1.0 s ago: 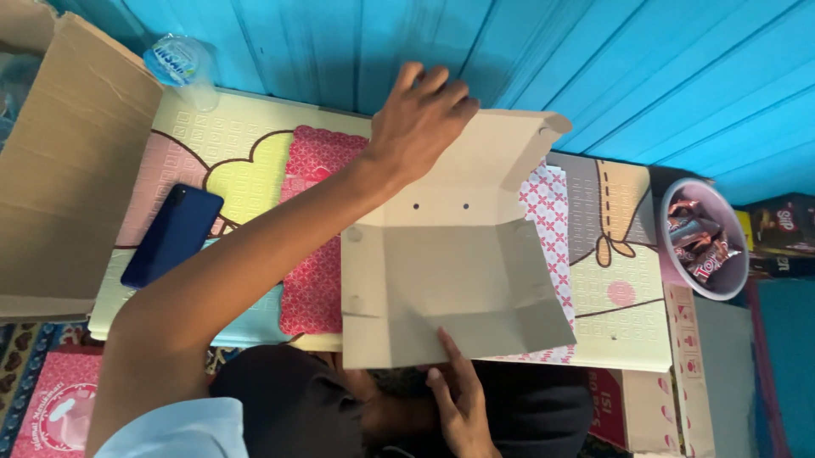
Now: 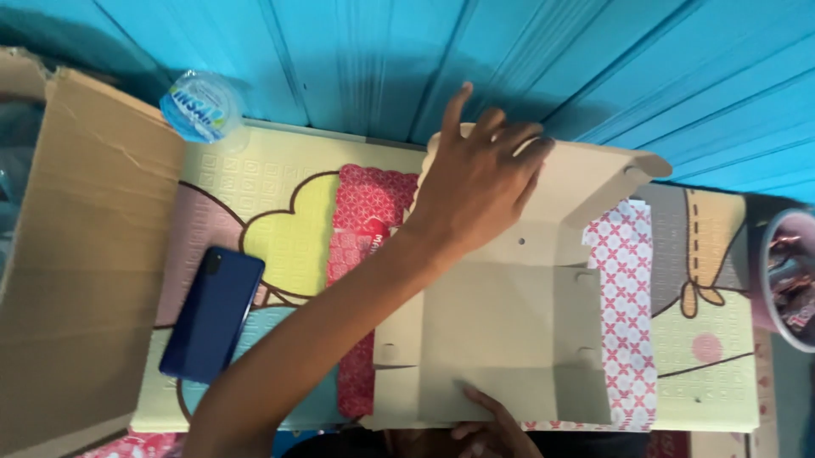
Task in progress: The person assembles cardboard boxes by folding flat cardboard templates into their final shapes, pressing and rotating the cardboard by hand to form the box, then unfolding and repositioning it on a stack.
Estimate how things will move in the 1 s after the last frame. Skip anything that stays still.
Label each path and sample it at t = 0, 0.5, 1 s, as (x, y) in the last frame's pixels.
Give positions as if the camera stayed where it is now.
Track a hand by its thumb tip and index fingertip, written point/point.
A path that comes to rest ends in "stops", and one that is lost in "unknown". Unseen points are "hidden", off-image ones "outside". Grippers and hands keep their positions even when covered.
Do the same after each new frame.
brown cardboard box template: (503, 280) (507, 264) (504, 239)
left hand: (540, 161)/(542, 145) (536, 215)/(547, 202) (466, 351)/(472, 336)
right hand: (471, 442)/(468, 392) (488, 423)/(486, 387) (527, 405)/(513, 408)

